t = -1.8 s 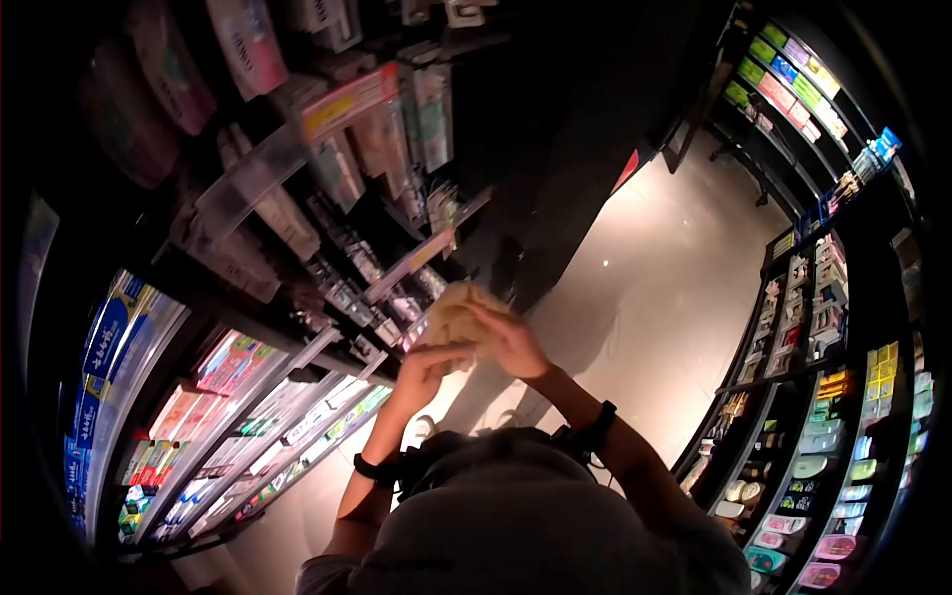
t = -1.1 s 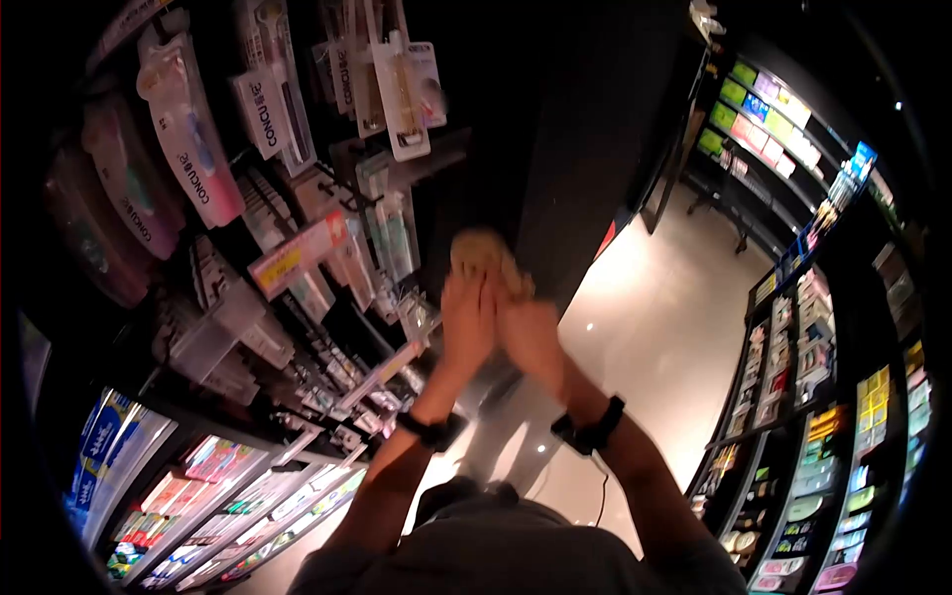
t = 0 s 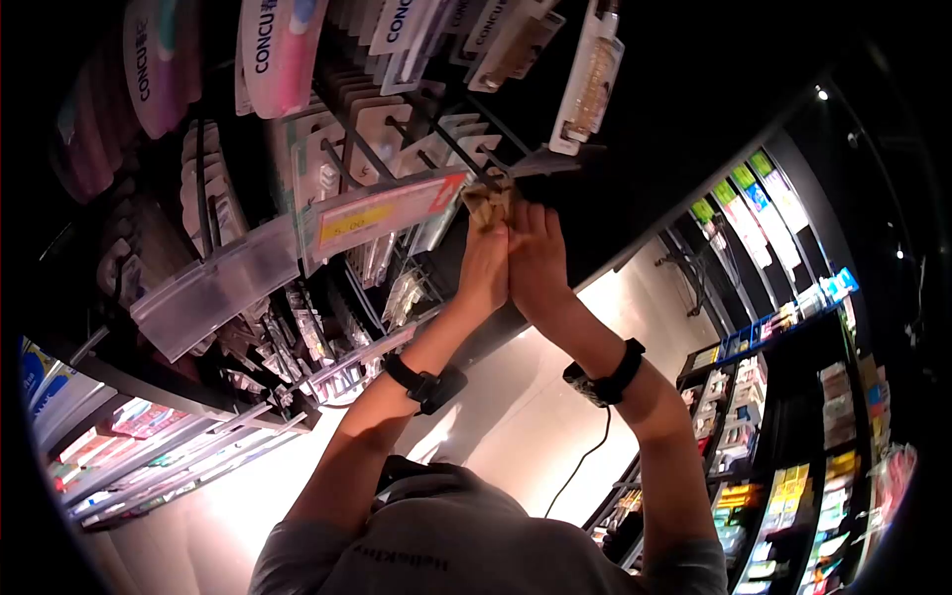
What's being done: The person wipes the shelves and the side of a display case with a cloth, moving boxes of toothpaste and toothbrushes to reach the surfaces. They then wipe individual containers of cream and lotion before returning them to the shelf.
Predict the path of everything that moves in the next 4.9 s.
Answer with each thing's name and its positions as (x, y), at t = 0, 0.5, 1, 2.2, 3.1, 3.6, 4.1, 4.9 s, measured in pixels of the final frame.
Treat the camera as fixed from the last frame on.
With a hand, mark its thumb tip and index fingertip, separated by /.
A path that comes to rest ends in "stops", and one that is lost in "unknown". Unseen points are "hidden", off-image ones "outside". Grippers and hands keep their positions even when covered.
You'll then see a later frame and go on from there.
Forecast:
tan cleaning cloth: (492, 205) (481, 221) (451, 251) (507, 351) (562, 268) (669, 169) (578, 257) (695, 186)
left hand: (500, 221)/(513, 206) (499, 238)/(503, 218) (459, 247)/(477, 245) (501, 366)/(504, 355) (563, 292)/(563, 268) (637, 209)/(654, 177) (574, 280)/(573, 257) (693, 211)/(691, 189)
right hand: (504, 248)/(505, 224) (503, 268)/(506, 234) (477, 284)/(476, 259) (524, 384)/(526, 353) (559, 295)/(565, 266) (669, 207)/(686, 168) (592, 277)/(599, 244) (686, 209)/(698, 187)

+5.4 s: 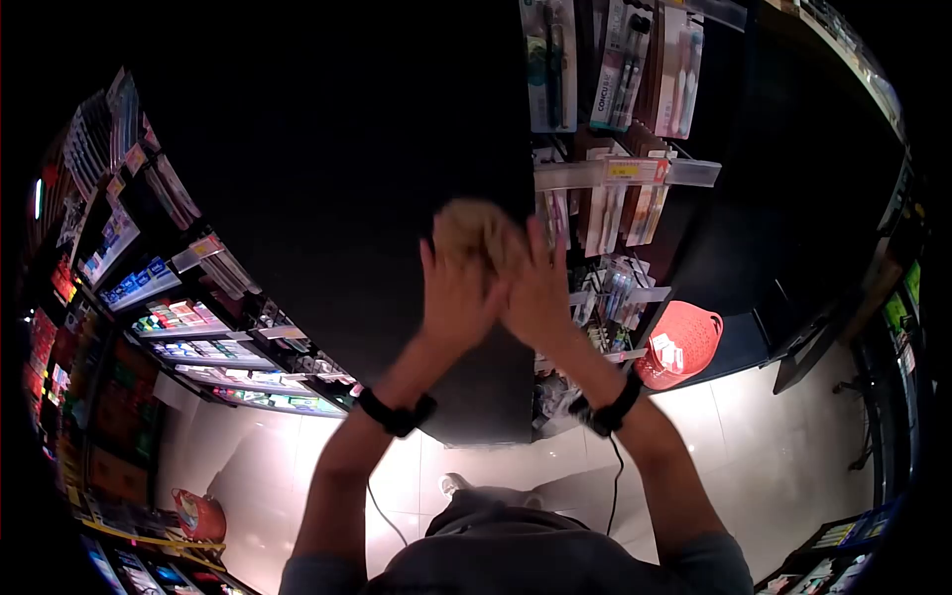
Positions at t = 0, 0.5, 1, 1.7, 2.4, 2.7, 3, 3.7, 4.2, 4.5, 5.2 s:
tan cleaning cloth: (479, 238) (519, 294) (495, 279) (399, 308) (392, 373) (418, 376) (428, 397) (343, 231) (407, 327) (360, 183) (477, 362)
left hand: (505, 275)/(479, 229) (520, 326)/(515, 289) (498, 311)/(482, 273) (406, 326)/(386, 298) (374, 386)/(380, 373) (410, 383)/(420, 369) (397, 374)/(414, 370) (315, 251)/(294, 231) (418, 348)/(405, 314) (355, 221)/(330, 190) (432, 338)/(432, 336)
right hand: (494, 279)/(490, 235) (514, 321)/(523, 288) (501, 313)/(500, 280) (403, 325)/(391, 299) (411, 389)/(412, 360) (409, 408)/(429, 377) (478, 402)/(481, 390) (402, 238)/(407, 213) (423, 336)/(429, 314) (405, 193)/(422, 152) (534, 354)/(536, 344)

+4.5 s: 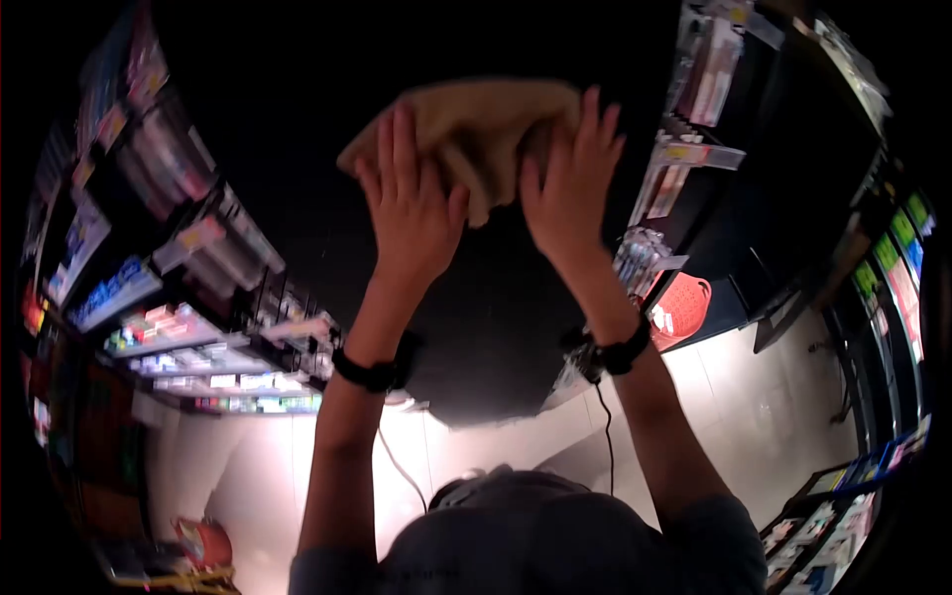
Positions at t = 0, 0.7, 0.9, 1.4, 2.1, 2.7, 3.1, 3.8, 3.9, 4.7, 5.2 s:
tan cleaning cloth: (473, 138) (566, 335) (558, 379) (569, 379) (559, 67) (519, 244) (591, 125) (563, 265) (583, 284) (612, 217) (595, 211)
left hand: (462, 182)/(425, 144) (522, 313)/(519, 312) (500, 384)/(509, 380) (487, 403)/(520, 396) (574, 91)/(534, 33) (536, 245)/(519, 213) (596, 139)/(574, 89) (561, 277)/(553, 247) (571, 295)/(566, 265) (606, 246)/(617, 226) (610, 266)/(602, 232)
right hand: (527, 155)/(558, 115) (615, 321)/(614, 311) (630, 361)/(614, 365) (626, 348)/(604, 345) (581, 103)/(610, 58) (551, 253)/(546, 226) (614, 156)/(645, 117) (615, 254)/(602, 242) (628, 260)/(615, 252) (610, 220)/(597, 187) (599, 207)/(588, 174)

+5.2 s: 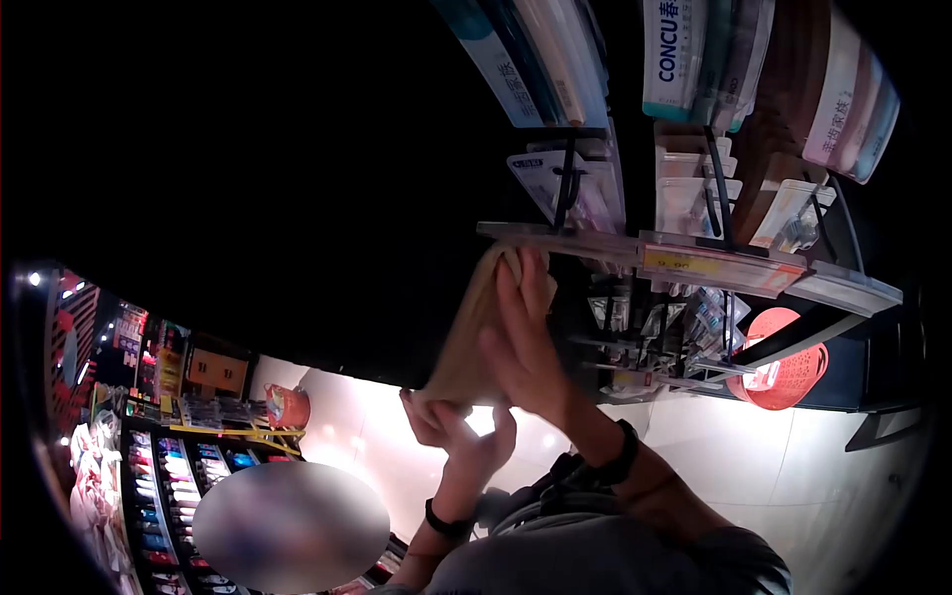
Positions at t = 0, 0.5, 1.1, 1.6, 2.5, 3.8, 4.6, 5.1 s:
tan cleaning cloth: (476, 330) (504, 311) (530, 313) (537, 285) (550, 303) (592, 279) (576, 316) (617, 314)
pale purple toothbrush pack: (576, 205) (576, 205) (576, 205) (576, 205) (576, 205) (576, 205) (576, 205) (600, 257)
left hand: (497, 398)/(425, 385) (490, 395)/(470, 354) (523, 390)/(498, 354) (548, 346)/(520, 296) (592, 361)/(546, 301) (586, 260)/(562, 223) (595, 318)/(554, 260) (624, 297)/(597, 257)
right hand: (481, 328)/(500, 257) (494, 243)/(479, 201) (530, 266)/(542, 226) (534, 252)/(536, 217) (530, 284)/(535, 253) (586, 252)/(589, 233) (634, 262)/(635, 263) (653, 268)/(651, 256)

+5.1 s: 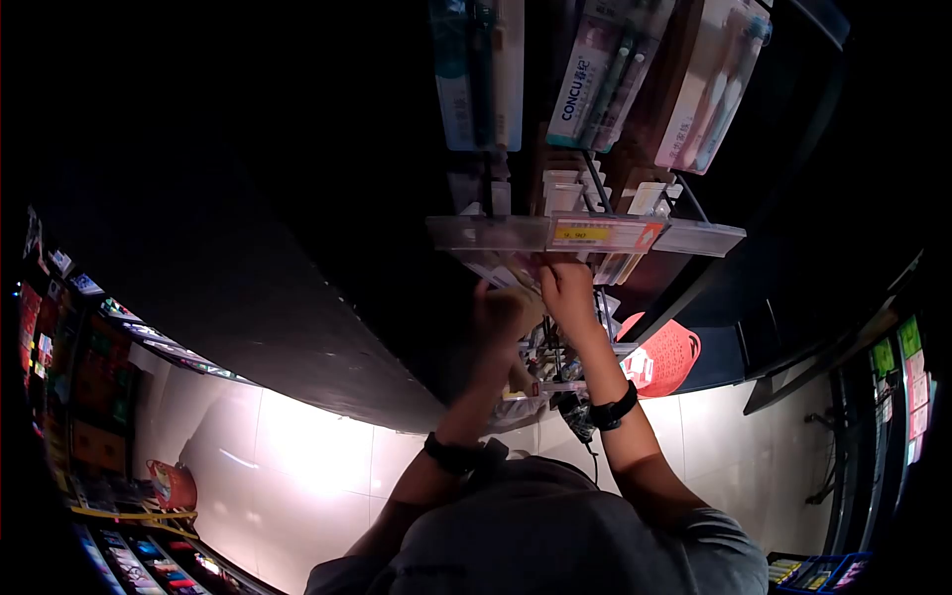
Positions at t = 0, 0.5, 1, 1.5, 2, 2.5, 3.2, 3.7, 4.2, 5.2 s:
tan cleaning cloth: (512, 314) (512, 301) (513, 290) (517, 308) (520, 327) (525, 372) (327, 428) (182, 299) (188, 287) (263, 327)
pale purple toothbrush pack: (494, 265) (496, 250) (493, 226) (484, 232) (484, 232) (484, 232) hidden hidden hidden hidden
left hand: (516, 297)/(487, 270) (517, 293)/(489, 270) (530, 292)/(495, 259) (514, 283)/(467, 263) (516, 342)/(493, 300) (499, 380)/(493, 348) (271, 413)/(274, 402) (165, 285)/(123, 251) (158, 281)/(132, 245) (278, 339)/(240, 296)
right hand: (542, 265)/(538, 257) (539, 253)/(534, 237) (547, 248)/(541, 228) (520, 264)/(521, 251) (528, 306)/(524, 283) (536, 386)/(534, 362) (434, 460)/(417, 454) (260, 293)/(219, 273) (251, 320)/(247, 273) (284, 337)/(266, 296)

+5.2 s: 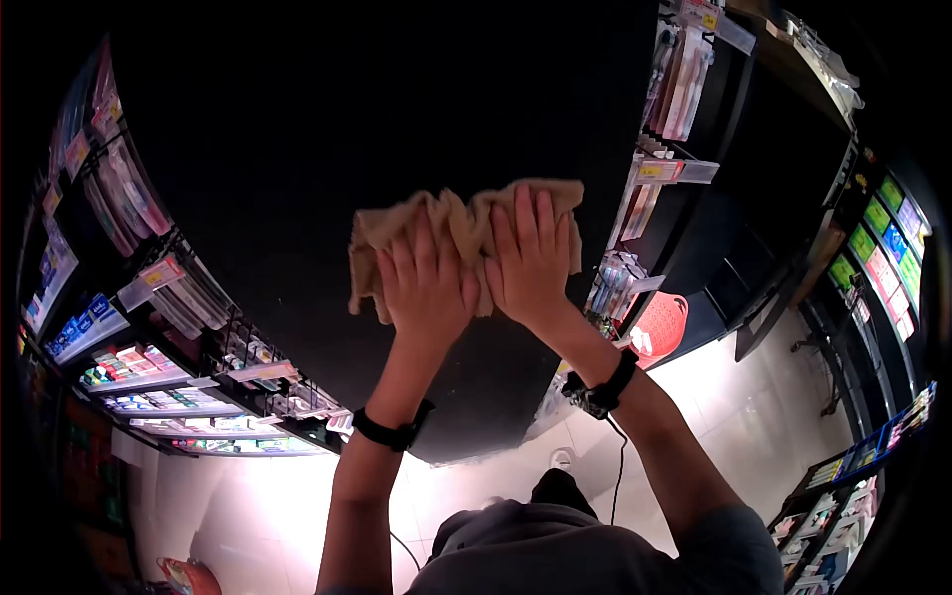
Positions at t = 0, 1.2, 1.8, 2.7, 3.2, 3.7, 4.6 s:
tan cleaning cloth: (464, 245) (330, 281) (346, 365) (504, 347) (595, 410) (800, 592) hidden
left hand: (470, 261)/(439, 215) (338, 284)/(279, 271) (367, 363)/(327, 355) (517, 347)/(504, 328) (617, 417)/(609, 384) outside unknown
right hand: (486, 252)/(493, 201) (339, 287)/(316, 246) (353, 375)/(324, 356) (516, 346)/(513, 333) (614, 440)/(614, 404) outside/(794, 586) unknown

